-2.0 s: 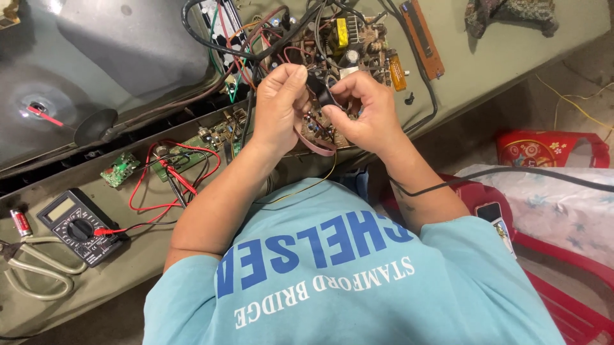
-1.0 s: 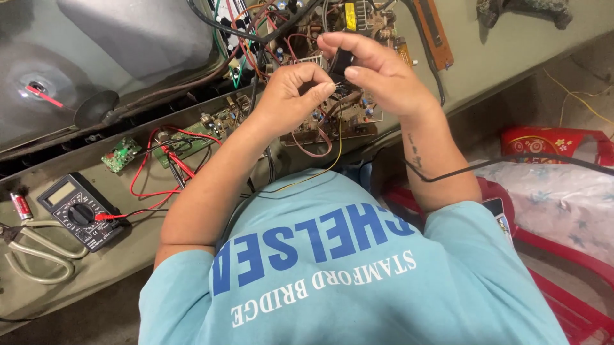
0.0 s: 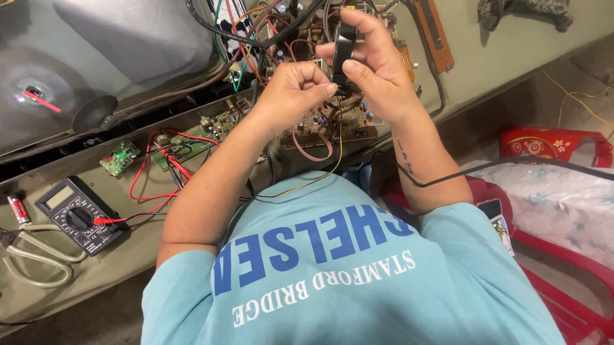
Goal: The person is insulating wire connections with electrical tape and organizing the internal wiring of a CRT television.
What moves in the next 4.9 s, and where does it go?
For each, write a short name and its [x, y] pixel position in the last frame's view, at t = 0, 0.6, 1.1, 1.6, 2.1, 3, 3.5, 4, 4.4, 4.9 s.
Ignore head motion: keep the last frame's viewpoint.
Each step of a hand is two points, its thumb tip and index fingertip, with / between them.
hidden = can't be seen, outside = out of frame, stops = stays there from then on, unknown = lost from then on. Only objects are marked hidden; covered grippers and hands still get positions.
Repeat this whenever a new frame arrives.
black electrical tape roll: [343, 50] [351, 31] [353, 87] [349, 105] [345, 105] [349, 99] [352, 72] [367, 67] [363, 70] [371, 62]
pink ribbon cable: [302, 152] [311, 153] [318, 144] [310, 141] [310, 138] [306, 150] [306, 152] [305, 150] [305, 147] [307, 141]
left hand: [335, 87]/[326, 94] [338, 77]/[329, 88] [327, 62]/[329, 74] [322, 69]/[331, 71] [320, 67]/[326, 68] [329, 87]/[332, 87] [336, 94]/[336, 96] [336, 96]/[338, 90] [337, 91]/[323, 99] [338, 76]/[343, 100]
right hand: [345, 64]/[343, 16] [364, 49]/outside [355, 119]/[370, 78] [348, 135]/[358, 87] [342, 131]/[352, 84] [338, 112]/[348, 106] [360, 93]/[347, 78] [377, 86]/[361, 77] [371, 82]/[356, 83] [377, 78]/[365, 76]

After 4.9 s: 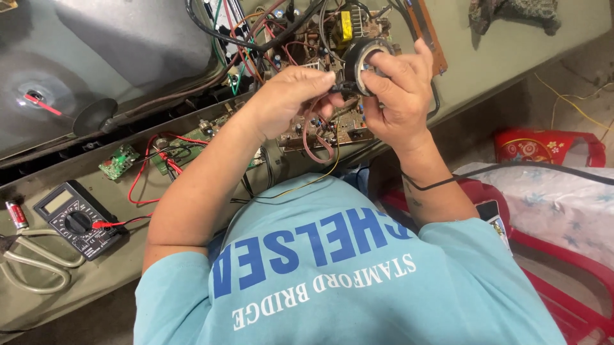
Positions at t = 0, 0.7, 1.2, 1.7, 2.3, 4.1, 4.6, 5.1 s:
black electrical tape roll: [366, 65] [347, 66] [363, 46] [358, 50] [353, 109] hidden hidden [323, 79]
pink ribbon cable: [306, 142] [304, 156] [310, 155] [316, 156] [327, 148] [304, 109] [299, 119] [293, 129]
left hand: [336, 78]/[340, 102] [341, 101]/[338, 124] [344, 85]/[329, 110] [347, 94]/[352, 111] [335, 78]/[347, 79] [306, 61]/[289, 67] unknown
right hand: [373, 80]/[361, 79] [349, 83]/[344, 67] [365, 92]/[350, 32] [358, 84]/[337, 47] [347, 136]/[340, 129] unknown

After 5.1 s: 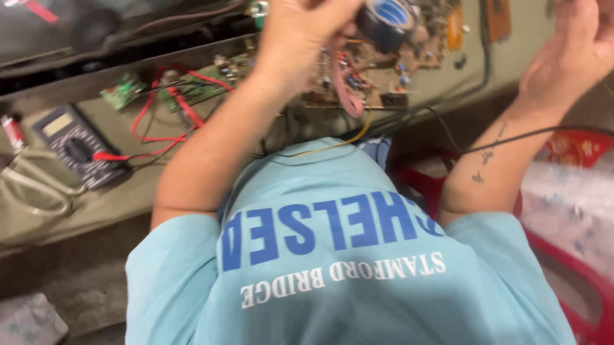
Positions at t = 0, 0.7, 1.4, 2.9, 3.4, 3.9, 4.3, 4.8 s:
black electrical tape roll: [387, 23] [377, 19] outside outside [456, 10] [435, 2] [430, 7] [400, 5]
large grey-handled scissors: [24, 180] [24, 180] [24, 180] [165, 37] outside outside outside outside
pink ribbon cable: [338, 81] [340, 87] [353, 48] [377, 30] [362, 86] [363, 89] [369, 82] [359, 85]
left hand: outside/[343, 11] outside/[337, 8] outside/[18, 94] [171, 20]/[155, 17] outside outside outside/[393, 6] outside/[353, 22]

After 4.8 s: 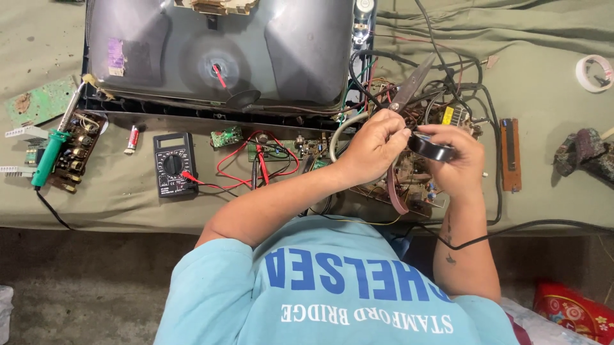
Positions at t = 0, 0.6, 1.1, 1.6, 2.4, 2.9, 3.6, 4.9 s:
black electrical tape roll: [432, 147] [436, 92] [442, 95] [455, 124] [472, 137] [491, 116] [463, 80] [439, 132]
large grey-handled scissors: [391, 109] [394, 101] [389, 92] [417, 89] [434, 94] [406, 198] [431, 179] [416, 174]
pink ribbon cable: [392, 188] [414, 158] [424, 163] [435, 167] [450, 174] [450, 164] [415, 149] [399, 159]
left hand: [406, 130]/[398, 147] [421, 98]/[419, 113] [426, 96]/[419, 112] [440, 114]/[433, 125] [460, 132]/[448, 143] [468, 108]/[465, 114] [438, 95]/[428, 106] [426, 116]/[437, 102]
right hand: [418, 142]/[426, 145] [441, 154]/[452, 149] [399, 173]/[403, 158] [424, 151]/[423, 135] [418, 160]/[419, 148] [390, 211]/[401, 200] [449, 223]/[406, 185] [432, 211]/[397, 182]

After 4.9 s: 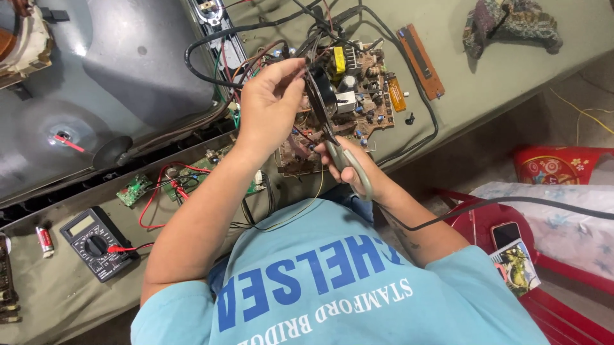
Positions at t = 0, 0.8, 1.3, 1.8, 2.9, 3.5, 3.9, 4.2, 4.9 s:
black electrical tape roll: [322, 90] [291, 82] [286, 83] [288, 81] [294, 84] [298, 79] [301, 86] [308, 85] [324, 99]
large grey-handled scissors: [329, 137] [305, 147] [302, 148] [300, 150] [308, 149] [313, 149] [317, 155] [326, 157] [385, 109]
pink ribbon cable: [300, 134] hidden hidden hidden [275, 147] [272, 155] [271, 157] [274, 158] [297, 150]
left hand: [301, 81]/[305, 61] [272, 70]/[277, 71] [266, 66]/[272, 67] [258, 62]/[264, 68] [261, 73]/[264, 72] [269, 84]/[273, 80] [271, 105]/[276, 98] [276, 94]/[279, 97] [301, 81]/[298, 95]
right hand: [349, 172]/[317, 152] [340, 168]/[291, 170] [335, 171]/[287, 170] [321, 177]/[288, 167] [356, 170]/[297, 182] [349, 178]/[301, 174] [355, 175]/[313, 188] [340, 179]/[324, 182] [344, 127]/[356, 112]

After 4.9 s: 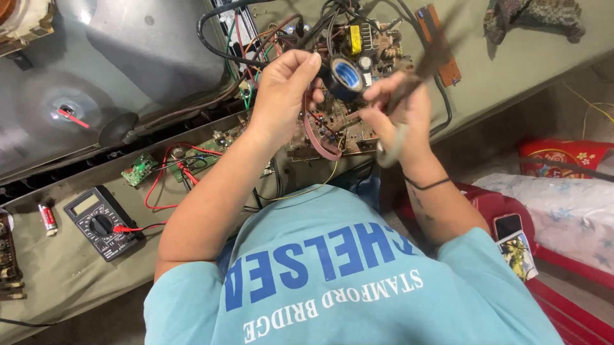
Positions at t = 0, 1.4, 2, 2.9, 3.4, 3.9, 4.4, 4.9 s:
black electrical tape roll: [342, 79] [321, 64] [315, 47] [320, 40] [319, 45] [319, 41] [327, 45] [324, 52]
large grey-handled scissors: [407, 91] [389, 98] [335, 131] [343, 126] [334, 130] stops
pink ribbon cable: [311, 132] [307, 121] [290, 116] [296, 123] [294, 123] [296, 124] stops
left hand: [319, 58]/[315, 72] [298, 62]/[291, 68] [289, 46]/[286, 56] [293, 48]/[290, 57] [296, 51]/[291, 60] [298, 53]/[295, 66] [297, 56]/[294, 69] [298, 58]/[300, 71]
right hand: [362, 109]/[375, 93] [361, 95]/[378, 75] [367, 162]/[322, 162] [366, 154]/[328, 155] [362, 160]/[324, 159] [361, 158]/[323, 155] [360, 148]/[332, 155] [358, 152]/[332, 159]

